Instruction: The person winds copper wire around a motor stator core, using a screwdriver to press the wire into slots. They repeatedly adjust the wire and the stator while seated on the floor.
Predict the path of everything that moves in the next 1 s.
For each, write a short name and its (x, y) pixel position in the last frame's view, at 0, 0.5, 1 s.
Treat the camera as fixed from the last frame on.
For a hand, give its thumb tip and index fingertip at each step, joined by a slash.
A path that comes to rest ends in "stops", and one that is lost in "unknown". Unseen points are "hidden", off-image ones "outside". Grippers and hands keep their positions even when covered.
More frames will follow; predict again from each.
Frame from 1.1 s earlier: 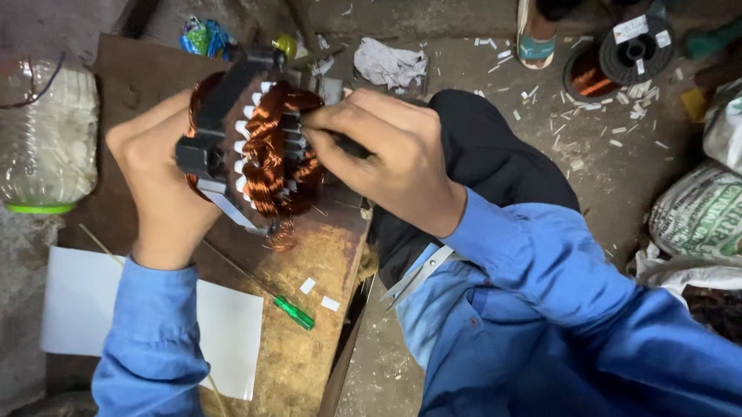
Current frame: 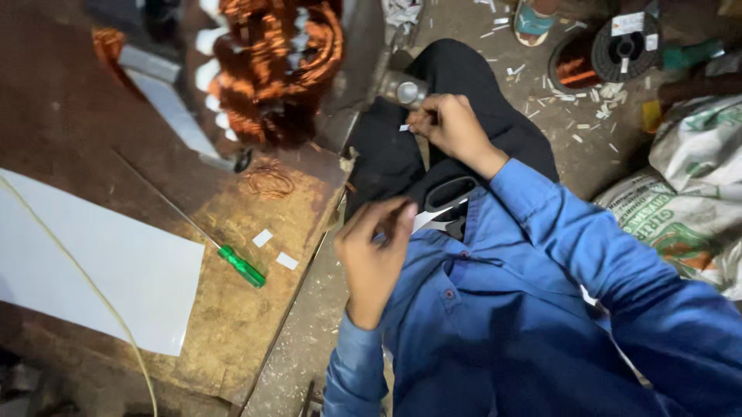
small white insulation paper piece: (405, 127) (430, 196) (396, 68)
left hand: (404, 208)/(398, 201) (425, 205)/(415, 192) (141, 376)/(176, 356)
right hand: (411, 126)/(409, 118) (433, 207)/(428, 189) (416, 84)/(430, 80)

